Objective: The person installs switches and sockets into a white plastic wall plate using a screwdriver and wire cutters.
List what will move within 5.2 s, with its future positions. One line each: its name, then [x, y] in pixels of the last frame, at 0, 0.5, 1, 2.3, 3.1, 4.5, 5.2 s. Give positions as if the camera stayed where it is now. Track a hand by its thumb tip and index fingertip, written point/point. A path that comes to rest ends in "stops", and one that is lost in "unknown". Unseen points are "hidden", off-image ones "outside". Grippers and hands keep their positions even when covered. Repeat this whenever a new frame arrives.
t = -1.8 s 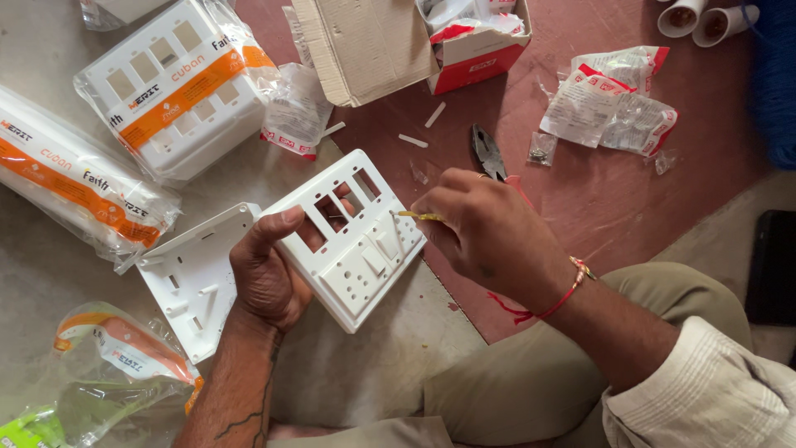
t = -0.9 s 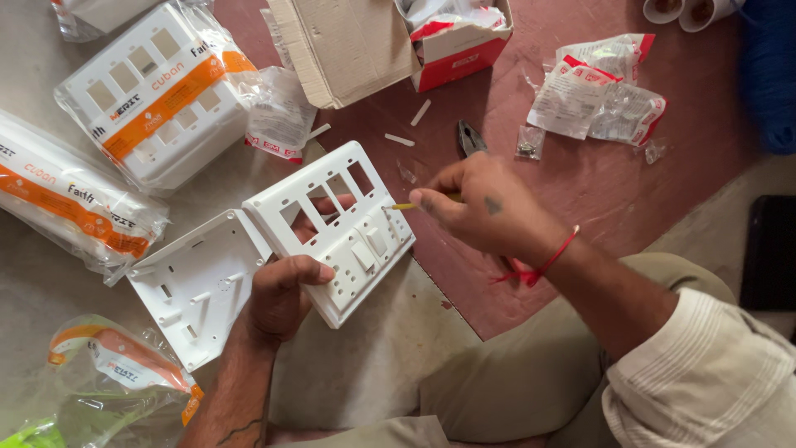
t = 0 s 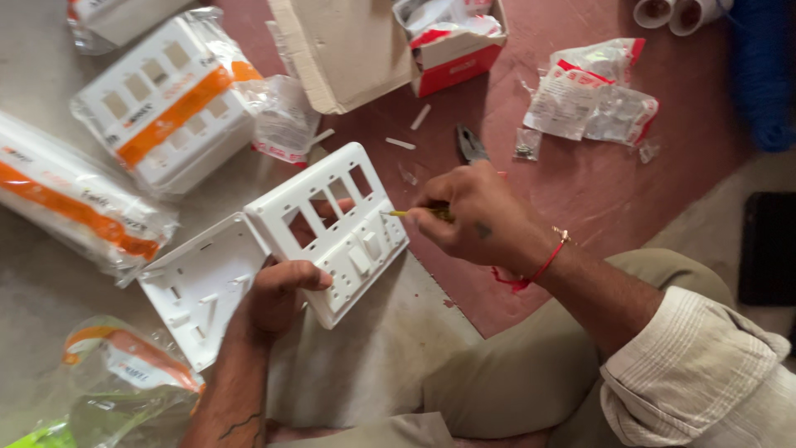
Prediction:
white switch plate with sockets: [331, 233] [318, 230] [313, 230] [315, 226] [307, 223] [321, 229] [295, 250]
yellow screwdriver: [425, 213] [435, 230] [431, 230] [411, 235] [436, 224] [402, 193] [404, 201]
left hand: [314, 280]/[343, 212] [287, 270]/[328, 206] [286, 262]/[320, 202] [290, 266]/[328, 203] [285, 253]/[326, 196] [273, 213]/[275, 176] [296, 211]/[301, 224]
right hand: [418, 218]/[417, 212] [422, 241]/[426, 228] [411, 234]/[424, 228] [412, 235]/[448, 242] [431, 233]/[414, 206] [372, 219]/[375, 217] [462, 200]/[472, 131]

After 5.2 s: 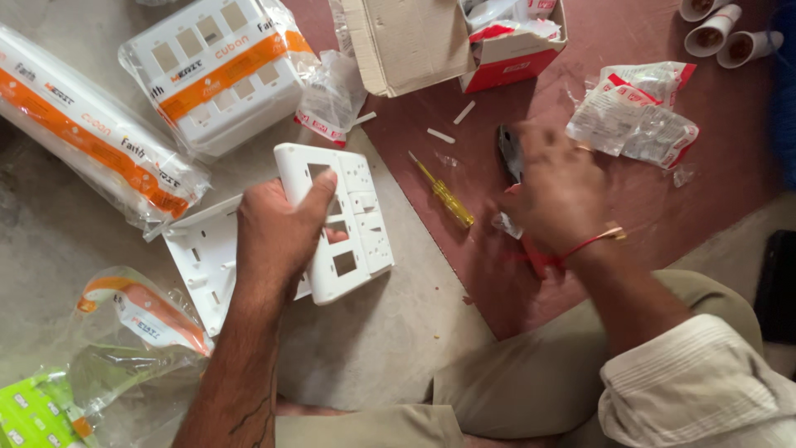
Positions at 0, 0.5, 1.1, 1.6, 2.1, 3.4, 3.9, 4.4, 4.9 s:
white switch plate with sockets: [338, 224] [318, 222] [305, 208] [274, 210] [274, 210] [337, 211] [346, 216] stops
red-handled pliers: [522, 187] [541, 188] [390, 195] [359, 236] [385, 250] [436, 160] [402, 164] [400, 155] [427, 150]
left hand: [335, 184]/[335, 198] [310, 178]/[297, 170] [323, 172]/[280, 147] [367, 158]/[359, 122] [412, 198]/[452, 223] [360, 171]/[359, 172] [376, 172]/[373, 183] [379, 167]/[381, 184] [379, 167]/[381, 180]
right hand: [497, 199]/[520, 131] [544, 166]/[527, 157] [447, 287]/[435, 223] [426, 376]/[396, 276] [459, 365]/[385, 284] [473, 125]/[494, 116] [421, 147]/[450, 129] [405, 121]/[440, 110] [424, 122]/[460, 100]

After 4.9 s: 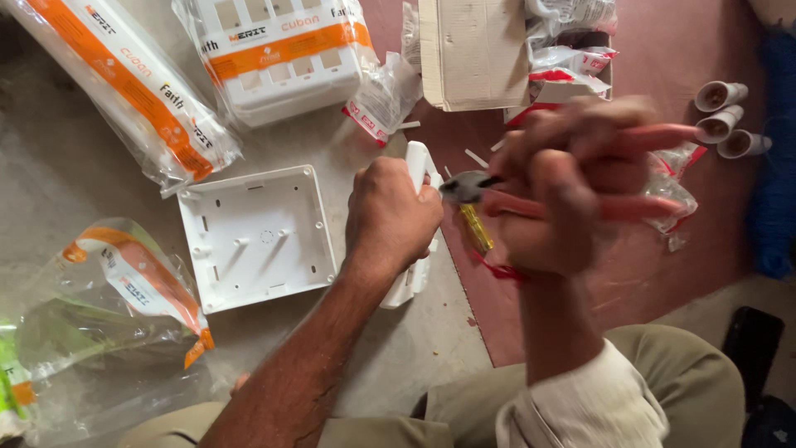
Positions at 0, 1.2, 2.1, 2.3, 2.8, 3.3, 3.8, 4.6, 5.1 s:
white switch plate with sockets: [417, 227] [388, 226] [405, 270] [402, 285] [420, 294] [400, 295] [403, 301] [401, 300] [394, 302]
yellow screwdriver: [471, 219] [471, 219] [491, 211] [494, 215] [521, 208] [531, 253] [521, 249] [509, 246] [500, 252]
red-handled pliers: [553, 184] [508, 184] [570, 220] stops
left hand: [429, 185]/[424, 198] [385, 188]/[386, 192] [389, 220]/[372, 197] [397, 245]/[375, 195] [402, 263]/[394, 236] [381, 254]/[366, 240] [386, 261]/[371, 245] [383, 257]/[376, 255] [379, 259]/[373, 261]
right hand: [552, 157]/[582, 144] [484, 195]/[508, 165] [447, 230]/[464, 228] [438, 235]/[457, 233] [442, 229]/[473, 225] [469, 265]/[467, 245] [451, 257]/[449, 239] [443, 269]/[435, 251] [443, 274]/[441, 249]

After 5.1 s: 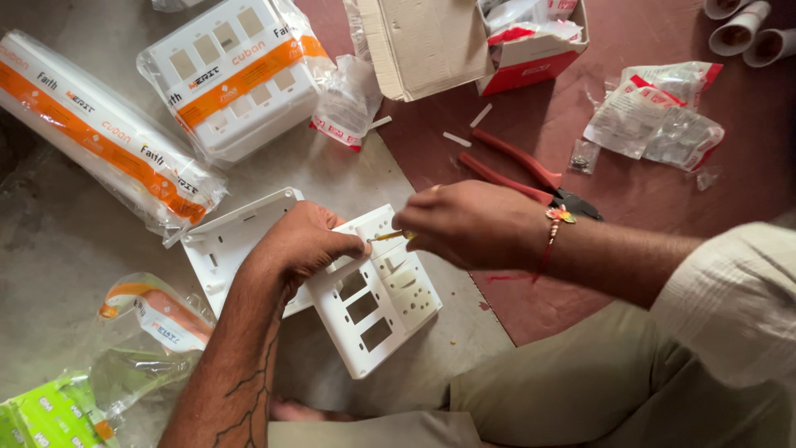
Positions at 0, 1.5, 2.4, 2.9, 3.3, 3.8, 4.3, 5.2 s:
white switch plate with sockets: [373, 290] [386, 290] [395, 261] [387, 256] [381, 251] [378, 248] [383, 255] [390, 255]
yellow screwdriver: [399, 234] [395, 240] [409, 228] [393, 231] [389, 229] [388, 220] [396, 230] [448, 200]
left hand: [363, 252]/[362, 253] [376, 251]/[376, 251] [381, 247]/[383, 239] [378, 233]/[379, 228] [372, 233]/[374, 222] [366, 228]/[369, 223] [375, 234]/[371, 223] [393, 229]/[397, 202]
right hand: [406, 257]/[401, 233] [428, 252]/[430, 234] [443, 242]/[420, 225] [429, 247]/[413, 230] [403, 246]/[414, 223] [419, 230]/[432, 219] [397, 236]/[415, 249] [436, 217]/[438, 192]

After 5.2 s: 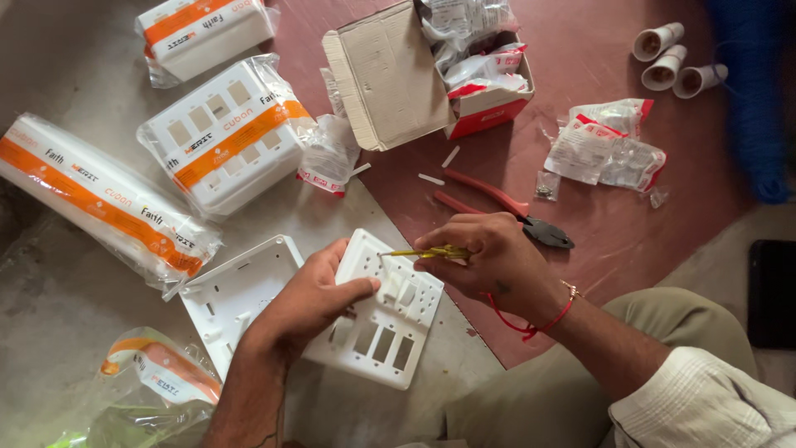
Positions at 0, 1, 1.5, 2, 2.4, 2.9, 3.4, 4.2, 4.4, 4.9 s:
white switch plate with sockets: [378, 309] [382, 315] [381, 315] [383, 319] [384, 313] [382, 315] [380, 315] [385, 324] [385, 325] [384, 318]
yellow screwdriver: [429, 253] [417, 262] [408, 254] [403, 265] [401, 262] [400, 266] [405, 270] [410, 282] [407, 279] [400, 276]
left hand: [379, 284]/[381, 254] [383, 293]/[388, 265] [381, 294]/[392, 264] [386, 296]/[394, 269] [385, 292]/[394, 261] [384, 291]/[391, 262] [382, 293]/[390, 265] [388, 302]/[389, 271] [390, 302]/[386, 271] [386, 296]/[391, 268]
right hand: [419, 270]/[419, 246] [418, 284]/[432, 262] [398, 272]/[426, 264] [426, 281]/[421, 258] [412, 290]/[426, 271] [422, 289]/[413, 261] [422, 294]/[413, 264] [417, 306]/[437, 288] [416, 291]/[431, 293] [427, 287]/[420, 262]

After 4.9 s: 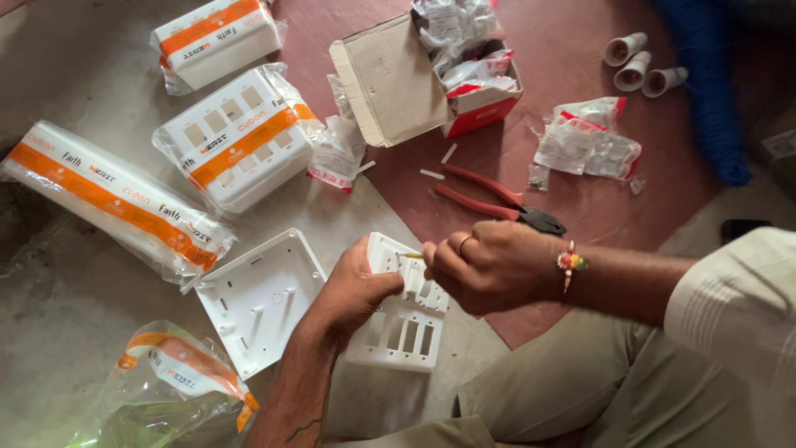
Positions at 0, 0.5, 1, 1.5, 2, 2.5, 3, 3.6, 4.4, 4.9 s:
white switch plate with sockets: [397, 302] [396, 302] [389, 300] [408, 290] [410, 288] [412, 277] [401, 252] [398, 247] [409, 275] [411, 267]
yellow screwdriver: [417, 255] [415, 255] [442, 238] [438, 227] [425, 233] [424, 232] [453, 226] [445, 217] [419, 245] [432, 226]
left hand: [400, 280]/[402, 255] [402, 281]/[398, 253] [394, 275]/[391, 255] [399, 253]/[394, 248] [401, 257]/[401, 250] [400, 249]/[402, 245] [386, 233]/[389, 227] [389, 228]/[388, 222] [407, 249]/[406, 243] [409, 252]/[402, 243]
right hand: [442, 265]/[435, 241] [421, 275]/[444, 256] [439, 249]/[445, 244] [419, 273]/[433, 240] [416, 285]/[410, 227] [417, 279]/[412, 221] [453, 241]/[432, 216] [439, 232]/[435, 206] [415, 277]/[413, 217] [417, 265]/[418, 199]

